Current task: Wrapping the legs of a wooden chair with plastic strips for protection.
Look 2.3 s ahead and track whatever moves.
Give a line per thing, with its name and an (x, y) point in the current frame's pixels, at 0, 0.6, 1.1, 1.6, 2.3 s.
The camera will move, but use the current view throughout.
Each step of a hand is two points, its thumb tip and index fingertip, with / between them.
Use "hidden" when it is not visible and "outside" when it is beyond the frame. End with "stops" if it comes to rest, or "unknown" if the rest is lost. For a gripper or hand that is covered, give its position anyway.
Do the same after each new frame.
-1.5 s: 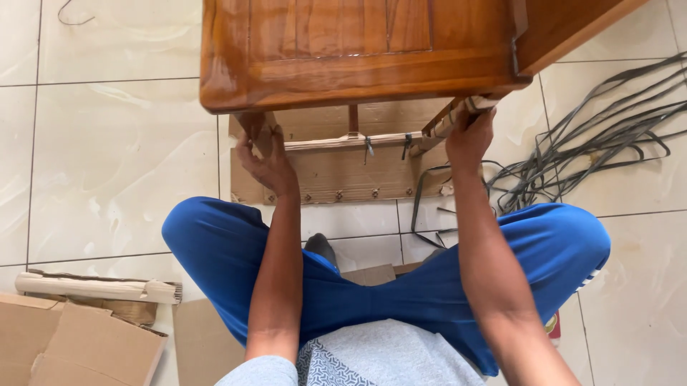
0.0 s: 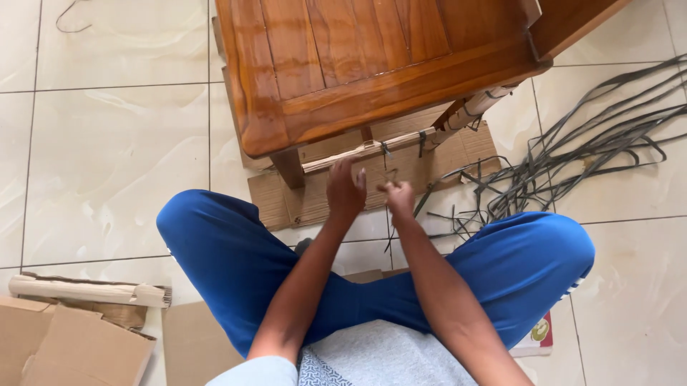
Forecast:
short dark plastic strip: (390, 178) (363, 221) (364, 222) (368, 222) (369, 176)
left hand: (360, 171)/(353, 159) (359, 169)/(357, 163) (362, 162)/(357, 164) (360, 154)/(352, 148) (366, 155)/(356, 152)
right hand: (390, 184)/(391, 181) (366, 180)/(361, 175) (367, 182)/(366, 181) (367, 182)/(364, 182) (375, 181)/(377, 186)

